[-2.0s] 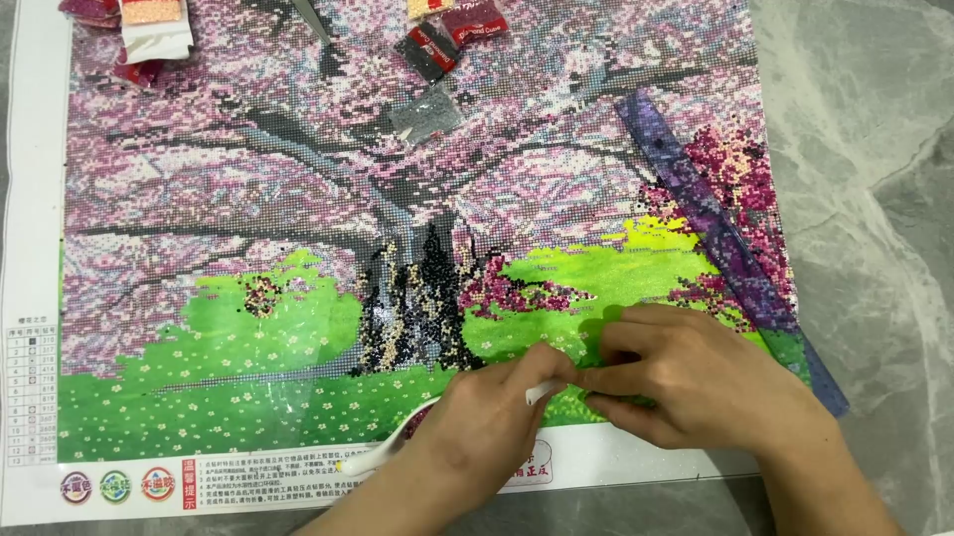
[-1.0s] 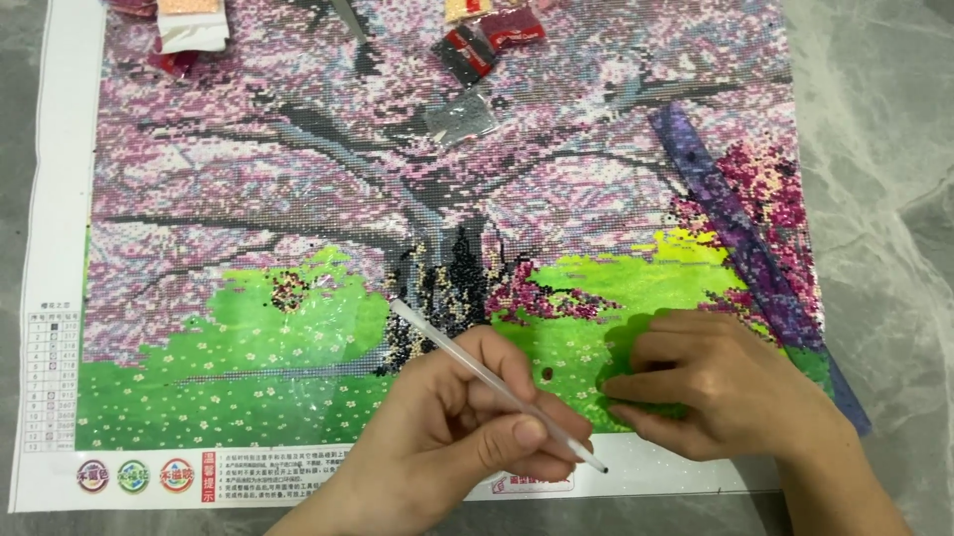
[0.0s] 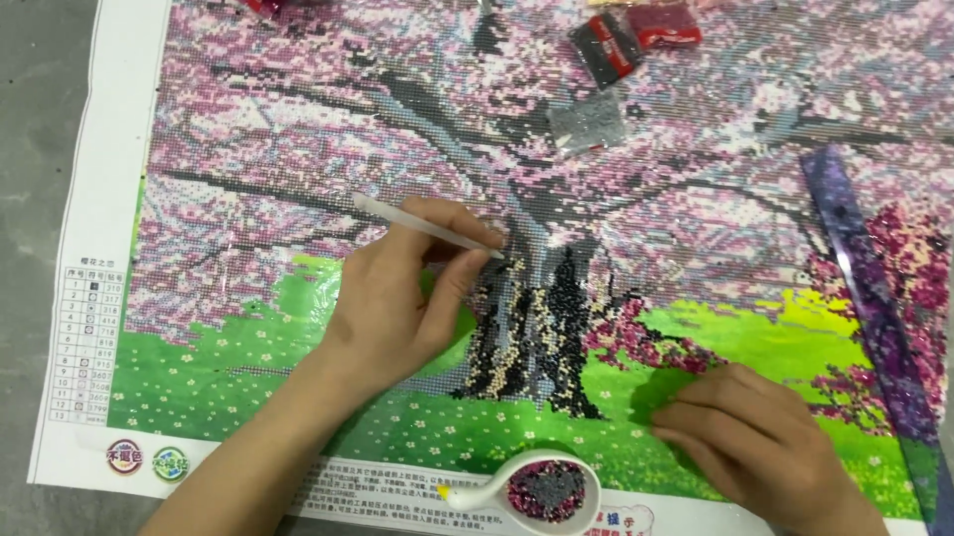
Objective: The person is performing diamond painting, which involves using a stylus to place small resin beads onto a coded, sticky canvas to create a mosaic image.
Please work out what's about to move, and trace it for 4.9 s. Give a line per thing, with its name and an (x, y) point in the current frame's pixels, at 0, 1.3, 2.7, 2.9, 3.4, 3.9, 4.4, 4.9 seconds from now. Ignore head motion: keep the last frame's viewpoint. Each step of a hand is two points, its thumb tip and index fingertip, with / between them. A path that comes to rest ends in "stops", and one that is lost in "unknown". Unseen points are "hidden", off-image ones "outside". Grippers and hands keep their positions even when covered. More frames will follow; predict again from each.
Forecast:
translucent white stylus pen: (428, 226) (467, 245) (456, 243) (404, 201) (352, 179) (326, 186) (368, 200) (368, 200)
translucent purple ruler: (879, 335) (879, 335) (879, 335) (879, 335) (862, 307) (866, 315) (853, 301) (718, 314)
left hand: (478, 254)/(483, 234) (480, 274)/(495, 252) (475, 270)/(480, 261) (443, 245)/(441, 225) (326, 213)/(337, 194) (320, 220)/(335, 192) (345, 205)/(352, 186) (349, 204)/(353, 186)
right hand: (654, 435)/(658, 415) (661, 421)/(682, 401) (637, 431)/(645, 401) (700, 389)/(724, 366) (806, 398)/(893, 296) (824, 382)/(887, 290) (817, 358)/(895, 282) (747, 430)/(724, 342)

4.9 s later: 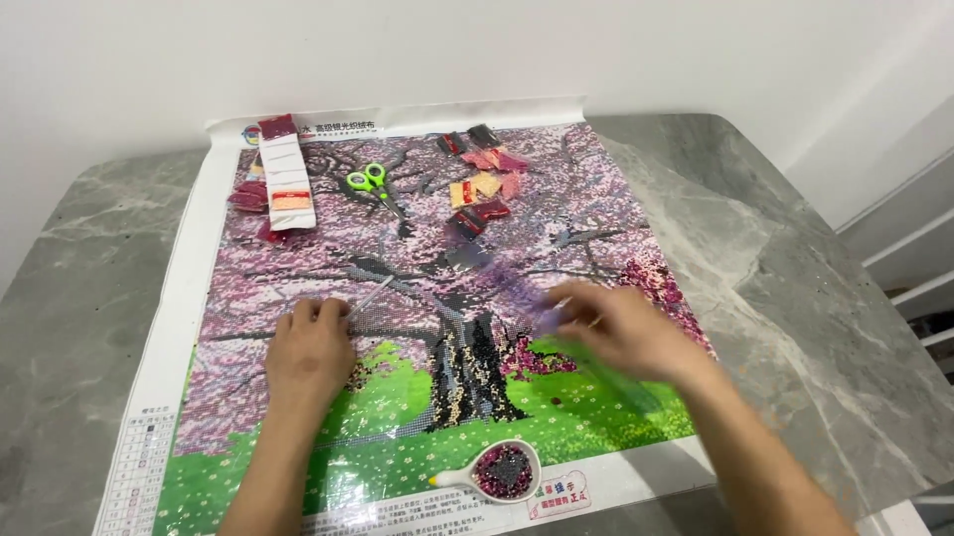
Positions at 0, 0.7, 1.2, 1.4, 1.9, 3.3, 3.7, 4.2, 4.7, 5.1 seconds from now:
translucent purple ruler: (549, 313) (497, 342) (489, 332) (491, 334) (499, 335) (506, 332) (501, 331) (502, 332) (492, 330) (492, 330)
left hand: (341, 324)/(341, 316) (391, 333)/(401, 309) (417, 359)/(439, 340) (413, 364)/(434, 343) (417, 358)/(437, 341) (419, 353)/(433, 337) (411, 341)/(429, 320) (396, 329)/(426, 323) (337, 306)/(360, 290) (330, 306)/(353, 292)
right hand: (559, 338)/(540, 309) (488, 387)/(476, 356) (479, 386)/(476, 345) (479, 387)/(477, 344) (489, 384)/(490, 343) (509, 235)/(522, 193) (543, 311)/(521, 256) (568, 223)/(570, 191) (411, 364)/(389, 327) (444, 296)/(426, 271)

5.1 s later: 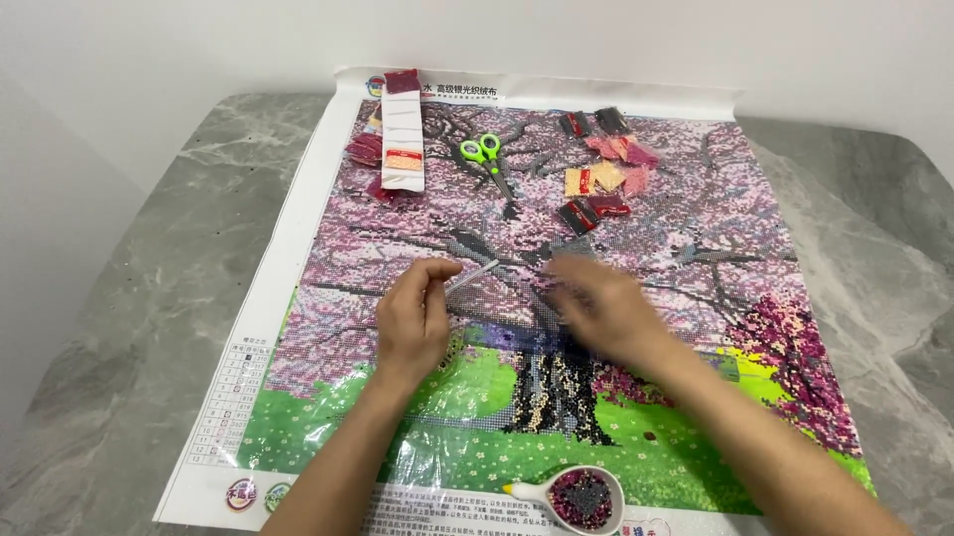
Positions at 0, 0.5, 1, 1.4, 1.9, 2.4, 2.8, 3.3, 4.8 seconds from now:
translucent purple ruler: (596, 350) (596, 350) (596, 350) (596, 350) (596, 350) (596, 350) (596, 350) (621, 349) (633, 154)
pile of colored bead packets: (604, 167) (604, 167) (604, 167) (604, 167) (604, 167) (604, 167) (604, 167) (599, 160) (581, 139)
clear packet of grey beads: (572, 249) (572, 249) (572, 249) (572, 249) (572, 249) (572, 249) (572, 249) (566, 247) (542, 183)
left hand: (433, 281)/(460, 272) (437, 285)/(462, 278) (444, 289)/(466, 282) (431, 280)/(454, 272) (433, 281)/(456, 272) (435, 282)/(457, 275) (472, 294)/(484, 284) (510, 347)/(521, 336) (559, 209)/(583, 170)
right hand: (553, 296)/(540, 265) (641, 215)/(675, 186) (631, 201)/(653, 174) (601, 237)/(597, 205) (480, 331)/(454, 322) (636, 200)/(686, 170) (639, 192)/(663, 159) (574, 267)/(576, 165) outside/(931, 218)

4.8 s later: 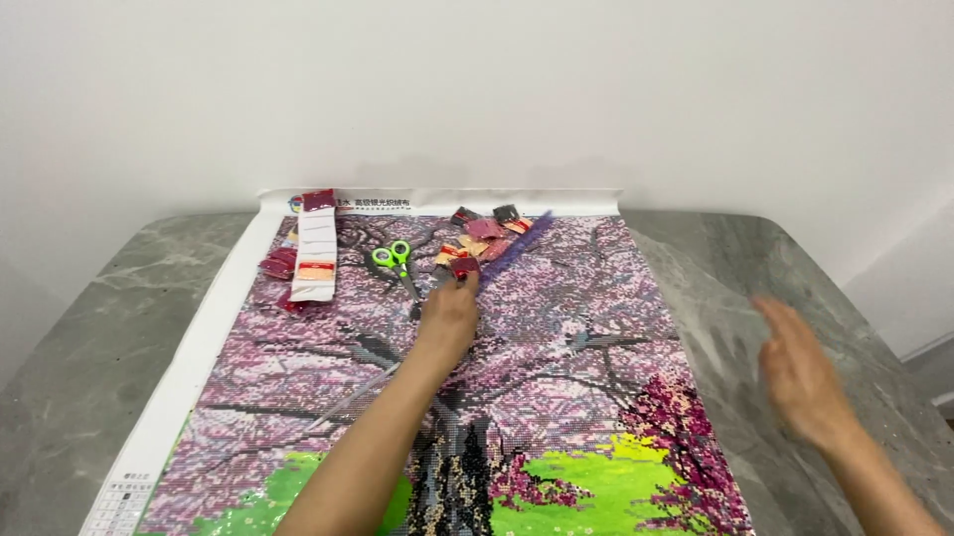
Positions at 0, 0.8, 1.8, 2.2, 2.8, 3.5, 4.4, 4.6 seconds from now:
translucent purple ruler: (502, 261) (544, 258) (538, 279) (623, 292) (720, 305) (734, 281) (773, 336) (824, 380)
left hand: (449, 311)/(471, 273) (489, 290)/(511, 271) (488, 350)/(505, 309) (581, 349)/(589, 326) (681, 343)/(690, 340) (684, 305)/(705, 309) (737, 361)/(743, 348) (765, 402)/(779, 385)
right hand: (771, 346)/(755, 300) (650, 350)/(655, 304) (650, 343)/(673, 300) (826, 350)/(792, 329) outside outside outside outside

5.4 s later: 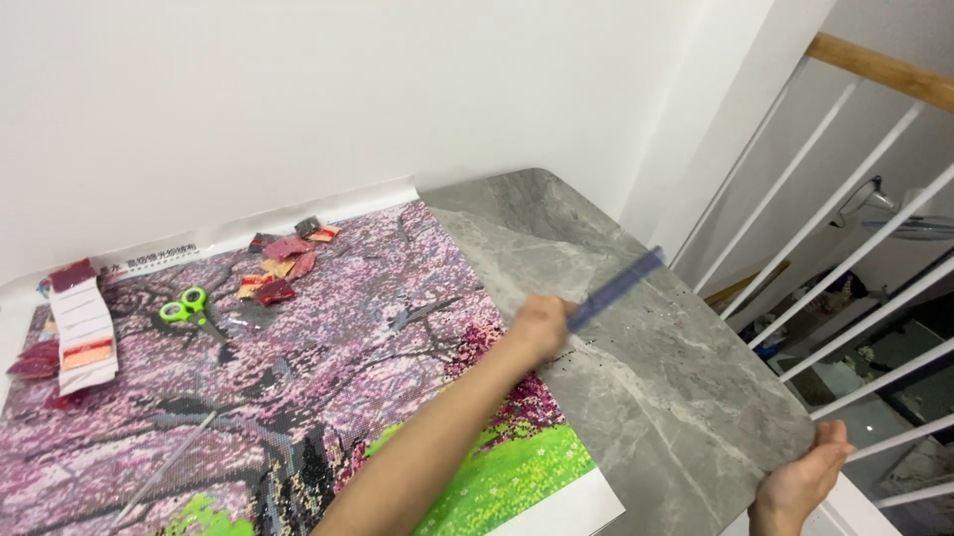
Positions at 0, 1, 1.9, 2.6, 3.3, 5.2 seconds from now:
translucent purple ruler: (604, 298) (620, 328) (635, 299) (738, 412) (755, 519) hidden
left hand: (562, 331)/(579, 314) (591, 382)/(592, 372) (580, 320)/(588, 321) (636, 360)/(664, 366) (624, 457)/(653, 462) outside
right hand: (849, 446)/(839, 426) (847, 465)/(821, 431) (780, 501)/(764, 463) (759, 489)/(728, 451) (713, 526)/(689, 493) unknown

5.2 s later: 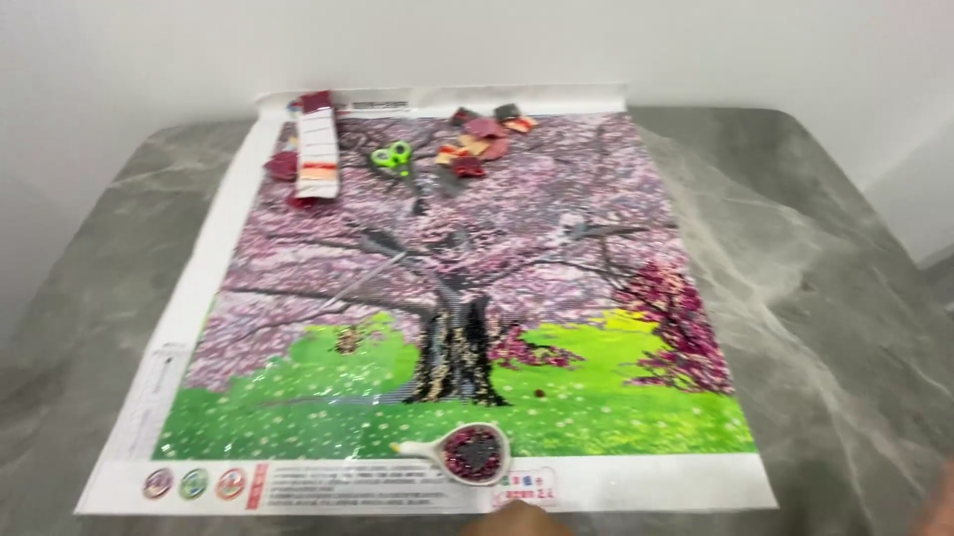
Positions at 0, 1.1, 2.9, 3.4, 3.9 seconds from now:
translucent white stylus pen: (362, 281) (362, 281) (368, 268) (381, 235) (401, 372)
translucent purple ruler: hidden (190, 282) (153, 350) stops
left hand: (563, 530)/(596, 496) (143, 391)/(138, 368) unknown

